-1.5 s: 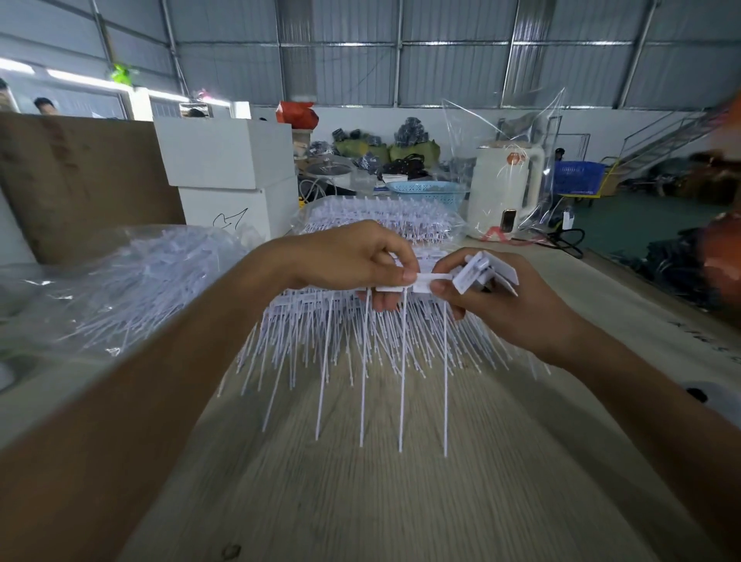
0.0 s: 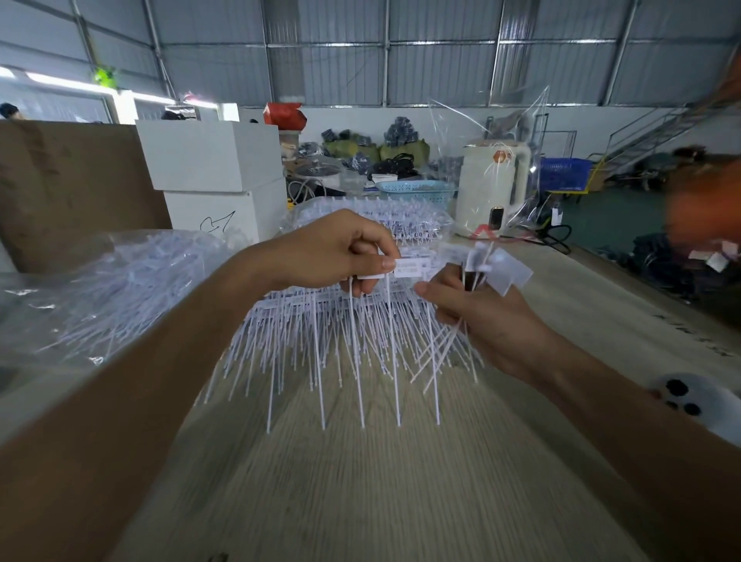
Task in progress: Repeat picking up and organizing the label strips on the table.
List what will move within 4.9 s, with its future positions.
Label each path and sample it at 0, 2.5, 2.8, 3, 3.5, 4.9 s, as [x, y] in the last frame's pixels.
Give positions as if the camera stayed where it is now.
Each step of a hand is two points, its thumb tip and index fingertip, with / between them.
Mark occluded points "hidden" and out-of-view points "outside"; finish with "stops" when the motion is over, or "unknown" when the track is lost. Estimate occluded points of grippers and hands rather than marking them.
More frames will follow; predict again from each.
short white label strip: [376, 276] [349, 294] [353, 291] [357, 291] [361, 290] [396, 279]
bundle of white label ties: [486, 269] hidden [486, 252] [483, 253] [476, 255] [483, 251]
left hand: [389, 262]/[393, 269] [389, 284]/[387, 272] [382, 283]/[396, 276] [385, 287]/[398, 281] [395, 277]/[403, 272] [411, 262]/[397, 283]

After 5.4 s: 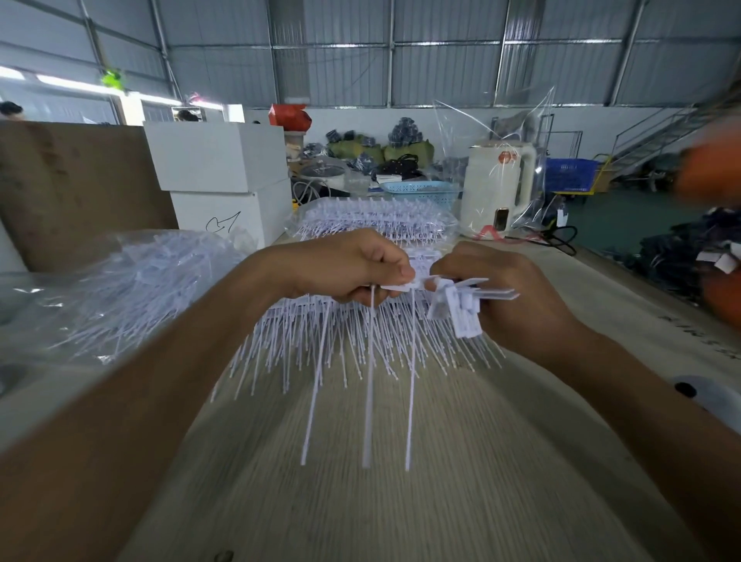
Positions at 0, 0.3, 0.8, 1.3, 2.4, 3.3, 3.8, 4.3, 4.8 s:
short white label strip: [394, 286] [395, 284] [385, 267] [393, 272] [396, 278] [383, 287] [380, 255] [396, 248] [420, 264]
bundle of white label ties: [487, 254] [486, 255] [485, 257] [494, 238] [477, 249] [436, 315] [565, 191] [510, 224] [499, 227]
left hand: [415, 273]/[396, 299] [414, 275]/[397, 299] [397, 279]/[391, 283] [398, 284]/[404, 284] [402, 265]/[390, 278] [401, 274]/[364, 286] [385, 245]/[382, 265] [390, 255]/[409, 246] [411, 272]/[410, 264]

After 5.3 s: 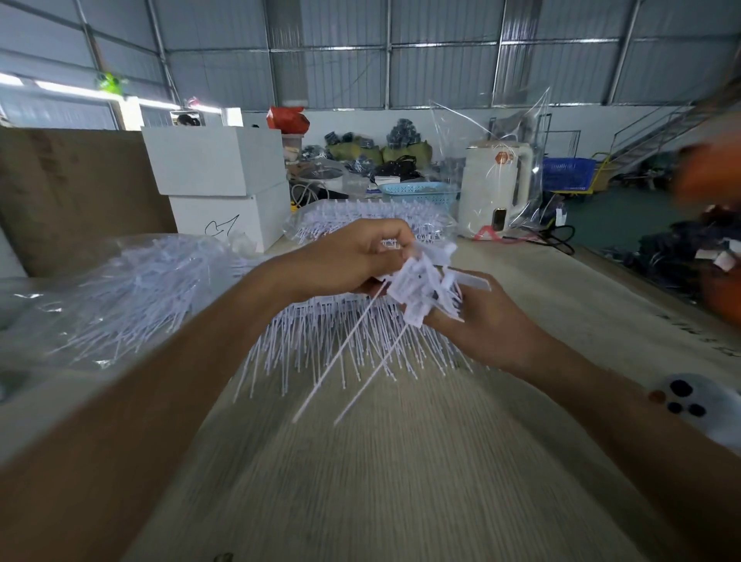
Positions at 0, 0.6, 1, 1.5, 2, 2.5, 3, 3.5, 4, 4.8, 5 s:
short white label strip: [391, 278] [388, 282] [383, 275] [383, 273] [388, 259] [404, 253] hidden hidden hidden hidden hidden
bundle of white label ties: [426, 285] [423, 310] [430, 279] [508, 222] [493, 236] [471, 247] [515, 231] [462, 270] [409, 277] [377, 261] [293, 216]
left hand: [406, 256]/[406, 265] [417, 258]/[417, 274] [410, 256]/[426, 253] [413, 251]/[411, 250] [410, 232]/[411, 235] [424, 220]/[414, 225] [462, 334]/[459, 327] [468, 363]/[465, 361] [426, 367]/[435, 349] [395, 284]/[402, 326] [328, 226]/[346, 280]
right hand: [406, 301]/[407, 303] [427, 305]/[412, 294] [452, 271]/[445, 270] [479, 227]/[458, 251] [461, 249]/[444, 273] [424, 261]/[435, 289] [453, 239]/[469, 234] [416, 273]/[426, 301] [389, 317]/[374, 341] [361, 343]/[348, 355] [343, 354]/[344, 376]

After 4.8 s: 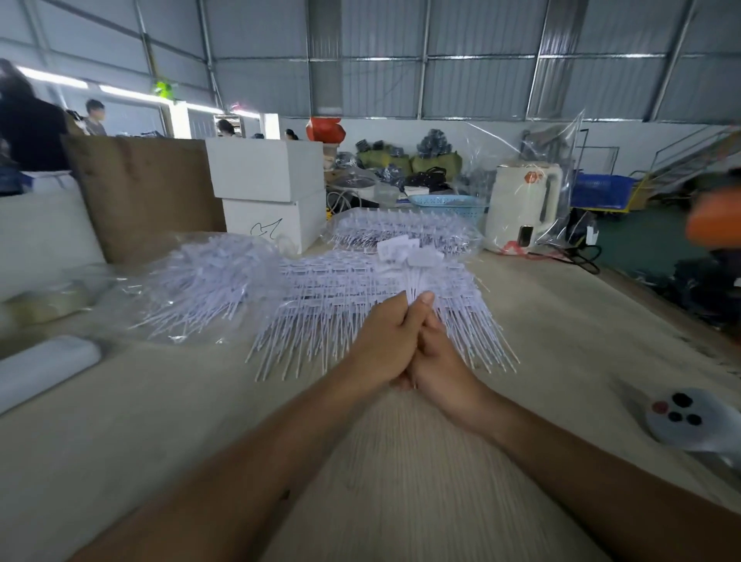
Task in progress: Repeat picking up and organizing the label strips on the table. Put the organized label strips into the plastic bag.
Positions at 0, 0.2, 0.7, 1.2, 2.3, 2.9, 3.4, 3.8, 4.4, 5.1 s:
bundle of white label ties: [412, 269] [347, 227] [234, 241] [200, 287] [225, 243] hidden hidden hidden hidden hidden
clear plastic bag of loose label ties: [199, 287] [199, 287] [199, 287] [192, 283] [193, 270] [190, 273] [185, 273] [188, 275] [203, 286] [203, 286]
left hand: [427, 289]/[430, 326] [374, 237]/[387, 283] [217, 248]/[218, 281] [193, 307]/[181, 313] [213, 268]/[218, 264] [243, 259]/[236, 246] [222, 239]/[231, 246] [263, 210]/[275, 222] [287, 273]/[301, 259] [357, 309]/[354, 287]
right hand: [393, 339]/[383, 347] [377, 346]/[378, 364] [369, 361]/[363, 373] [224, 306]/[239, 252] [264, 230]/[252, 229] [264, 241]/[249, 235] [273, 241]/[257, 235] [277, 234]/[267, 241] [427, 284]/[416, 291] [485, 305]/[481, 306]

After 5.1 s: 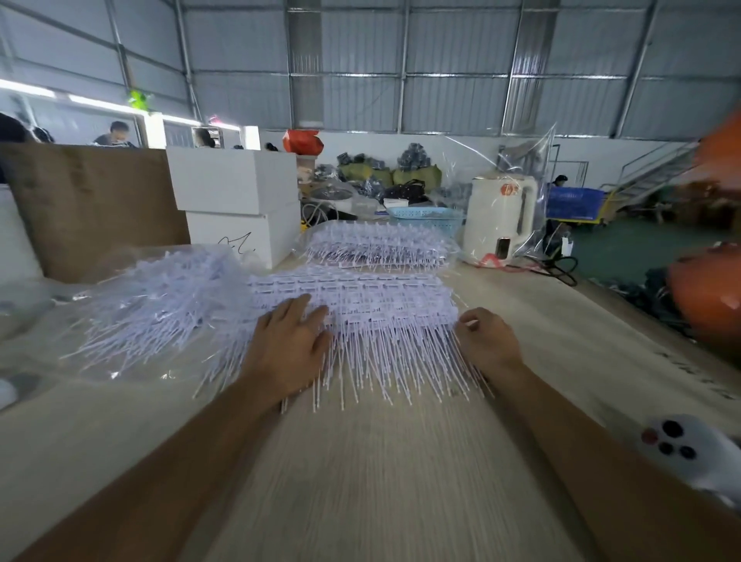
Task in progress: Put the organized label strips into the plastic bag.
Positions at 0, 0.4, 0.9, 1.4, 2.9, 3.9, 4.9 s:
long white label strip: hidden [376, 274] [369, 283] [352, 252] [300, 302] [295, 314] [299, 306]
left hand: [325, 331]/[323, 307] [318, 274]/[316, 257] [324, 288]/[320, 284] [332, 252]/[331, 241] [400, 269]/[383, 289] [394, 268]/[378, 288] [396, 281]/[404, 282]
right hand: [462, 324]/[459, 324] [438, 288]/[434, 285] [420, 282]/[420, 285] [437, 261]/[436, 255] [416, 286]/[408, 296] [417, 284]/[408, 278] [465, 223]/[461, 221]

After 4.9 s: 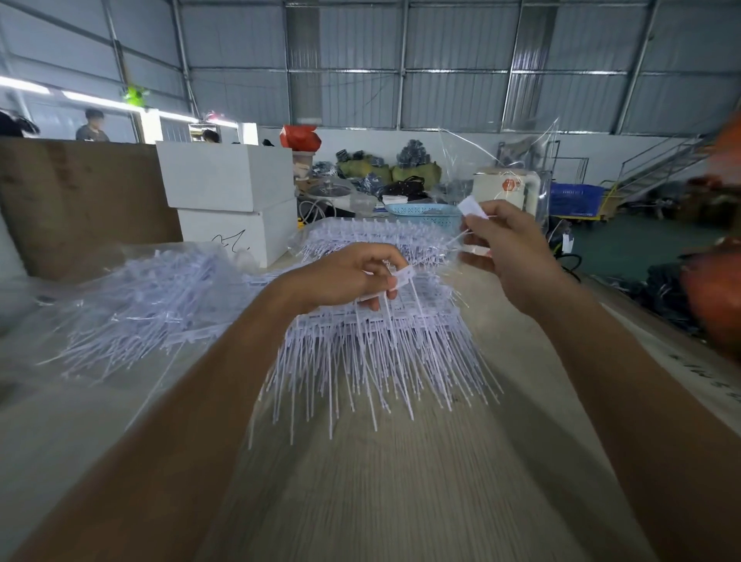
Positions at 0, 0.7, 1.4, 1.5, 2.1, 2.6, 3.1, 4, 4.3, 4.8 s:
long white label strip: [289, 308] [302, 302] [290, 310] [290, 308] [314, 308] [298, 302] [305, 302] [304, 300] [300, 301] [309, 303]
small bunch of white label ties: [471, 210] [455, 267] [419, 246] [418, 243] [474, 240] [464, 236] [453, 254] [437, 248] [421, 243] [475, 232]
left hand: [393, 281]/[401, 282] [406, 268]/[396, 264] [397, 259]/[385, 286] [395, 258]/[385, 286] [426, 280]/[408, 306] [399, 272]/[412, 275] [400, 271]/[410, 265] [402, 248]/[381, 280] [398, 252]/[373, 277] [416, 262]/[382, 285]
right hand: [466, 219]/[461, 217] [412, 266]/[408, 274] [410, 276]/[410, 269] [408, 274]/[410, 267] [469, 233]/[473, 243] [463, 223]/[454, 231] [430, 244]/[420, 252] [411, 271]/[410, 271] [404, 272]/[412, 267] [466, 230]/[473, 247]

